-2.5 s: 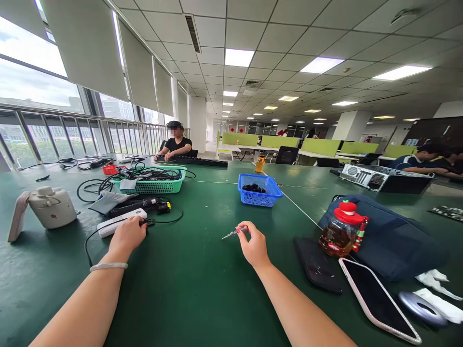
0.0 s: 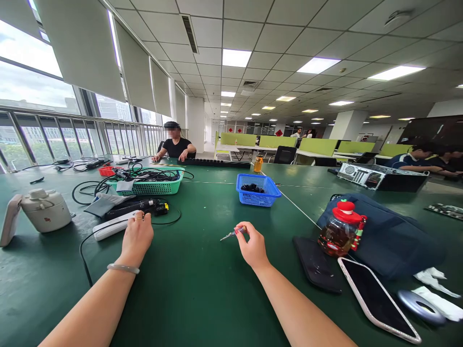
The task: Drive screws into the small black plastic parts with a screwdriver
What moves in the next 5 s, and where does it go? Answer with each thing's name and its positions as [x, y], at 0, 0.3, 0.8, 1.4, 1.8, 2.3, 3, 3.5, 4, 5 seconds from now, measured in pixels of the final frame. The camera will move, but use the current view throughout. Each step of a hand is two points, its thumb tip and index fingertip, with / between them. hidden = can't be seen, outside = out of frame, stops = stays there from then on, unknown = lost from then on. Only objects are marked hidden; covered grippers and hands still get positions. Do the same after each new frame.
small screwdriver with clear handle: [233, 233] [233, 233] [233, 233] [234, 233] [233, 233] [234, 232] [240, 241] [238, 243] stops
black plastic housing: hidden hidden hidden hidden hidden [176, 227] [220, 240] stops
left hand: [144, 224]/[148, 216] [142, 229]/[145, 227] [143, 229]/[145, 229] [140, 236]/[145, 225] [147, 229]/[143, 222] [173, 229]/[179, 220] [223, 247]/[225, 231] [223, 248]/[227, 234] [222, 248]/[227, 238] [228, 245]/[230, 242]
right hand: [239, 230]/[237, 229] [238, 231]/[237, 230] [239, 230]/[237, 229] [239, 230]/[237, 229] [239, 230]/[237, 230] [239, 229]/[238, 229] [234, 238]/[235, 245] [235, 238]/[233, 248] [238, 237]/[235, 248] [232, 239]/[233, 254]

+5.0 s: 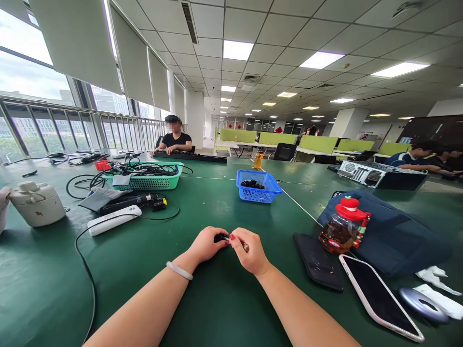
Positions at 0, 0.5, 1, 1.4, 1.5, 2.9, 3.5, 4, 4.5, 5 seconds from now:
small screwdriver with clear handle: [238, 242] [238, 244] [236, 251] [231, 253] [234, 251] [229, 255] [225, 263] [222, 262] stops
left hand: [228, 241]/[229, 238] [229, 244]/[231, 244] [228, 249]/[234, 239] [230, 252]/[236, 243] [231, 250]/[236, 243] [226, 249]/[234, 239] [224, 243]/[231, 237] stops
right hand: [232, 235]/[234, 250] [231, 237]/[236, 252] [227, 245]/[234, 258] [220, 250]/[228, 259] [223, 247]/[228, 256] [219, 249]/[225, 256] [216, 254]/[223, 262] [210, 266]/[217, 265] stops

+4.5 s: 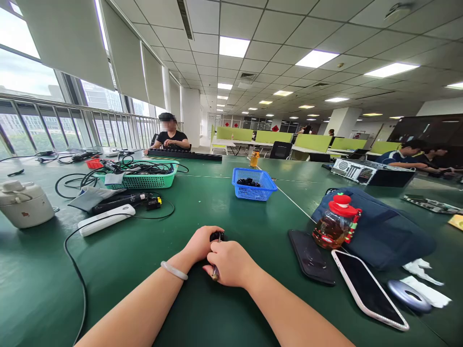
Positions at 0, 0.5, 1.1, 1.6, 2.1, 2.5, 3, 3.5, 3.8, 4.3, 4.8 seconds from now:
small screwdriver with clear handle: [217, 260] [215, 259] [213, 261] [212, 258] [214, 255] [211, 253] [214, 249] [216, 253] [212, 253] [213, 252] [211, 257]
right hand: [205, 267]/[212, 263] [202, 265]/[210, 263] [202, 265]/[210, 266] [202, 258]/[210, 263] [204, 255]/[211, 262] [205, 262]/[209, 256] [204, 256]/[210, 256] [210, 258]/[213, 258] [211, 258]/[211, 260] [212, 255]/[212, 254] [212, 265]/[208, 264]

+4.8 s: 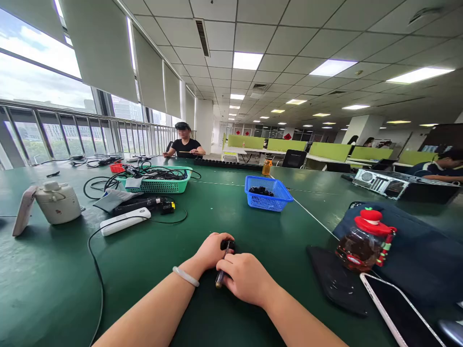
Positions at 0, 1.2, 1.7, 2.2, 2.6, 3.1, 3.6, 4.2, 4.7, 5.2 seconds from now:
small screwdriver with clear handle: [223, 267] [233, 251] [247, 237] [247, 237] [244, 240] [250, 235] [241, 250] [226, 273] [252, 243] [243, 257]
right hand: [224, 276]/[219, 274] [231, 251]/[228, 251] [248, 233]/[245, 239] [248, 233]/[246, 240] [242, 237]/[242, 244] [254, 226]/[254, 236] [237, 249]/[237, 254] [218, 282]/[228, 282] [253, 230]/[254, 251] [236, 250]/[247, 270]

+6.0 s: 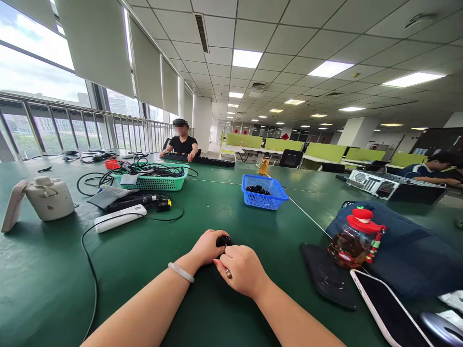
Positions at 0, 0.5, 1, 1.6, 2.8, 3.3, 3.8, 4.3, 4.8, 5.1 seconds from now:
small screwdriver with clear handle: [227, 266] [232, 258] [243, 244] [256, 231] [239, 235] [258, 225] [249, 231] [247, 230] [258, 232] [259, 234]
left hand: [223, 248]/[229, 239] [224, 249]/[229, 235] [226, 249]/[228, 234] [226, 250]/[229, 234] [231, 251]/[237, 244] [224, 235]/[229, 222] [213, 237]/[218, 238] [225, 235]/[223, 230] [236, 252]/[236, 244] [224, 243]/[226, 243]
right hand: [218, 259]/[226, 271] [224, 253]/[232, 266] [239, 238]/[243, 256] [256, 221]/[257, 232] [239, 238]/[232, 228] [259, 227]/[259, 225] [253, 224]/[253, 228] [251, 224]/[251, 228] [266, 222]/[267, 225] [266, 222]/[267, 224]

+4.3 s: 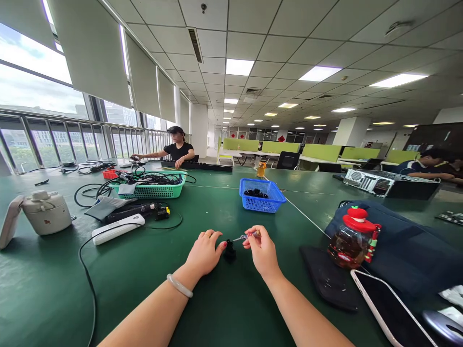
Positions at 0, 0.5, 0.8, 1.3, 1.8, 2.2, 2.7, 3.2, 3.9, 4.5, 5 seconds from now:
small screwdriver with clear handle: [245, 236] [256, 237] [257, 239] [256, 239] [255, 240] [254, 240] [253, 241] stops
black plastic housing: [229, 254] [229, 254] [220, 250] [162, 234] [137, 229] [138, 230] [138, 227] [139, 228] stops
left hand: [224, 242]/[223, 236] [235, 259]/[236, 251] [224, 250]/[226, 249] [167, 235]/[168, 230] [140, 229]/[132, 225] [134, 232]/[134, 227] [139, 228]/[132, 228] [145, 224]/[137, 226] [132, 237]/[136, 225] [131, 225]/[135, 220] [133, 224]/[137, 216]
right hand: [249, 230]/[249, 233] [264, 227]/[265, 230] [264, 227]/[265, 229] [262, 227]/[262, 229] [260, 230]/[260, 230] [258, 230]/[259, 229] [258, 229]/[258, 230] stops

